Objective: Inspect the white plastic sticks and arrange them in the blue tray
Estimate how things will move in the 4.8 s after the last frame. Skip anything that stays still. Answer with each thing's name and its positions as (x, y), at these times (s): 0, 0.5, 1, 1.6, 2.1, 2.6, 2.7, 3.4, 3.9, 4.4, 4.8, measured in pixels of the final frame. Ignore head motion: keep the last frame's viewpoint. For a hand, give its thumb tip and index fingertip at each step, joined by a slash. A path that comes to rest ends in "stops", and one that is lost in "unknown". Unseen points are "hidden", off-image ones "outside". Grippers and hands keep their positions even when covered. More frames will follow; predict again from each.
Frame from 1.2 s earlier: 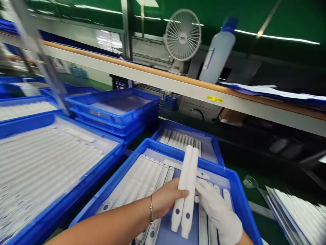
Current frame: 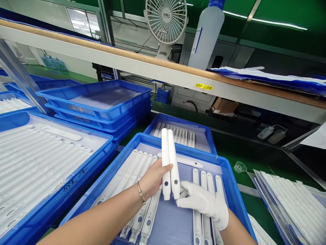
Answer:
white plastic stick with oval hole: (166, 164) (168, 169) (170, 167) (177, 173) (176, 176) (180, 182) (180, 181) (181, 178) (177, 181) (178, 178) (179, 170)
white plastic stick with oval hole: (173, 164) (175, 169) (178, 168) (184, 176) (189, 183) (186, 183) (186, 183) (187, 179) (188, 181) (186, 180) (187, 172)
left hand: (175, 165)/(170, 163) (176, 171)/(173, 167) (179, 173)/(177, 167) (185, 183)/(184, 176) (180, 170)/(180, 167) (181, 173)/(182, 163) (181, 173)/(183, 163) (182, 173)/(186, 163) (179, 170)/(178, 161) (179, 170)/(177, 160) (180, 171)/(178, 158)
right hand: (176, 204)/(172, 195) (172, 191)/(174, 195) (181, 192)/(176, 173) (186, 179)/(181, 172) (190, 172)/(188, 174) (185, 178)/(185, 176) (185, 177)/(185, 176) (182, 180)/(184, 176) (191, 174)/(185, 172) (188, 176)/(182, 172) (187, 177)/(182, 168)

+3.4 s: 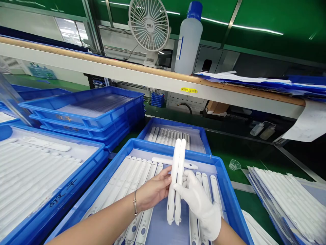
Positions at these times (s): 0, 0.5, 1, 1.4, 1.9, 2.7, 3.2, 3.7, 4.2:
white plastic stick with oval hole: (174, 181) (170, 184) (170, 181) (172, 173) (171, 176) (171, 185) (171, 187) (173, 179) (170, 186)
white plastic stick with oval hole: (180, 182) (181, 184) (179, 183) (180, 174) (179, 176) (180, 186) (178, 188) (178, 181) (178, 187)
left hand: (174, 177)/(178, 166) (171, 173)/(171, 164) (172, 173)/(170, 163) (172, 175)/(170, 162) (172, 174)/(170, 162) (173, 178)/(171, 164) (177, 182)/(172, 165) (176, 183)/(175, 165) (177, 185)/(175, 168)
right hand: (174, 183)/(177, 179) (182, 177)/(177, 175) (180, 179)/(175, 175) (179, 180)/(174, 171) (178, 178)/(173, 172) (176, 179)/(172, 174) (172, 183)/(171, 178) (172, 183)/(170, 174) (175, 183)/(171, 176)

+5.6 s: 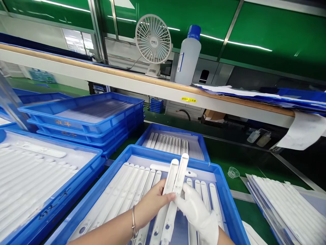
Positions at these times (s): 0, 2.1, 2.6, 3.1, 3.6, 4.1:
white plastic stick with oval hole: (165, 203) (171, 210) (174, 219) (182, 216) (181, 204) (173, 216)
white plastic stick with oval hole: (175, 199) (186, 227) stops
left hand: (176, 194)/(175, 186) (169, 175)/(176, 189) (174, 182)/(180, 200) (181, 190)/(188, 206) (180, 192)/(178, 194) (178, 205)/(170, 204)
right hand: (171, 194)/(168, 184) (186, 172)/(187, 175) (188, 173)/(186, 182) (197, 170)/(191, 169) (188, 176)/(183, 175) (189, 176)/(184, 176)

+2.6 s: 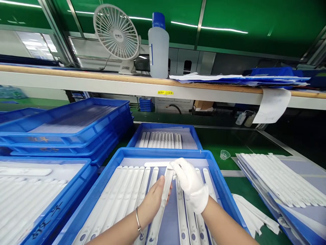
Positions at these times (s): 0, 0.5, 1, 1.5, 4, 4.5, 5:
white plastic stick with oval hole: (161, 206) (166, 202) (169, 192) (165, 205) (159, 224) stops
white plastic stick with oval hole: (150, 194) (150, 194) (150, 194) (150, 194) (162, 193) (162, 191) (162, 182)
white plastic stick with oval hole: (141, 197) (141, 197) (141, 197) (141, 197) (170, 194) (170, 191) (170, 183)
left hand: (163, 175)/(172, 189) (171, 180)/(180, 193) (171, 182)/(170, 184) (172, 194)/(165, 195) (171, 188)/(172, 182) (171, 190)/(174, 182) (171, 192)/(173, 182)
right hand: (174, 163)/(174, 172) (184, 159)/(179, 160) (178, 166)/(174, 166) (179, 166)/(175, 167) (173, 167)/(168, 175) (171, 171)/(167, 174) (170, 172)/(169, 169)

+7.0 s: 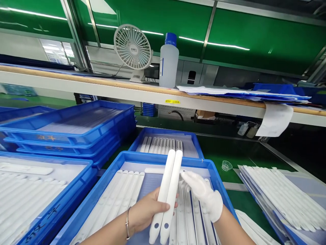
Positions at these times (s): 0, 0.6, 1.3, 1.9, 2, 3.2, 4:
white plastic stick with oval hole: (162, 197) (158, 191) (165, 203) (168, 202) (168, 202) (166, 187) (168, 202)
white plastic stick with oval hole: (172, 197) (179, 194) (176, 204) (175, 203) (175, 202) (173, 188) (174, 201)
left hand: (171, 208)/(175, 194) (166, 183)/(168, 182) (167, 185)/(168, 180) (169, 194)/(175, 183) (169, 194)/(175, 183) (167, 189)/(170, 175) (170, 194)/(173, 177)
right hand: (184, 174)/(179, 180) (180, 173)/(179, 180) (175, 180)/(174, 182) (170, 187)/(172, 187) (169, 188)/(172, 187) (176, 180)/(170, 178) (172, 185)/(166, 180)

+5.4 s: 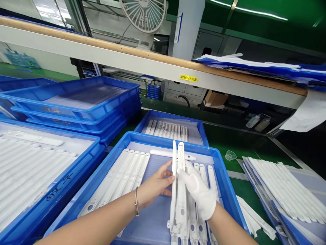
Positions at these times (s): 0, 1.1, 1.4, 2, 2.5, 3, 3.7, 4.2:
white plastic stick with oval hole: (173, 185) (172, 190) (172, 191) (169, 180) (170, 179) (167, 193) (162, 199) (160, 200)
white plastic stick with oval hole: (181, 187) (178, 189) (178, 190) (179, 179) (179, 177) (175, 194) (169, 201) (168, 201)
left hand: (177, 177)/(174, 162) (177, 176)/(174, 163) (177, 177)/(173, 163) (178, 177)/(176, 168) (178, 178)/(179, 169) (176, 182)/(175, 174) (162, 187)/(165, 165) (148, 170)/(146, 171)
right hand: (178, 170)/(175, 161) (175, 171)/(178, 180) (174, 170)/(177, 179) (174, 172)/(167, 172) (177, 172)/(169, 170) (170, 174)/(170, 175) (171, 183)/(173, 167) (174, 177)/(172, 172)

